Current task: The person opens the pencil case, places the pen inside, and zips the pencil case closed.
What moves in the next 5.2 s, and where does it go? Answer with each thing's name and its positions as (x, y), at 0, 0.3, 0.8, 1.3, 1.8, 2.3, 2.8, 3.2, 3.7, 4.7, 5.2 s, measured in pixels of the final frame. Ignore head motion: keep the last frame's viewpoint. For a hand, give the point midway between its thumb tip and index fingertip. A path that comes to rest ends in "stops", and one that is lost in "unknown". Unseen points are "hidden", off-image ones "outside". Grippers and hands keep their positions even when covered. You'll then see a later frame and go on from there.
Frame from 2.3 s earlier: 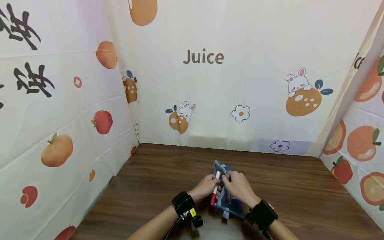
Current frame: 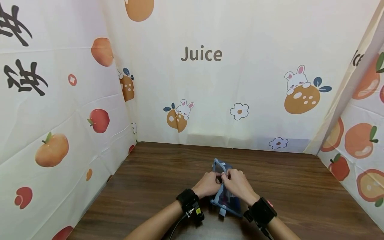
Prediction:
left hand: (222, 185) (221, 183) (216, 177) (211, 163) (217, 166) (214, 165) (213, 166) (213, 167) (213, 171) (214, 180) (213, 183)
right hand: (226, 180) (226, 180) (225, 180) (224, 181) (224, 181) (223, 166) (216, 164) stops

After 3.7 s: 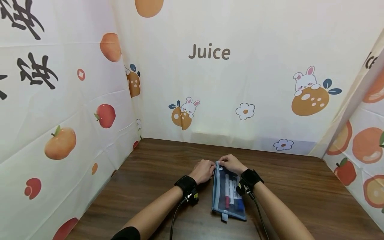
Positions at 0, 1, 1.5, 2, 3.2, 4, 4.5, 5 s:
left hand: (217, 170) (218, 180) (217, 182) (216, 186) (217, 194) (217, 200) (216, 207) (216, 212)

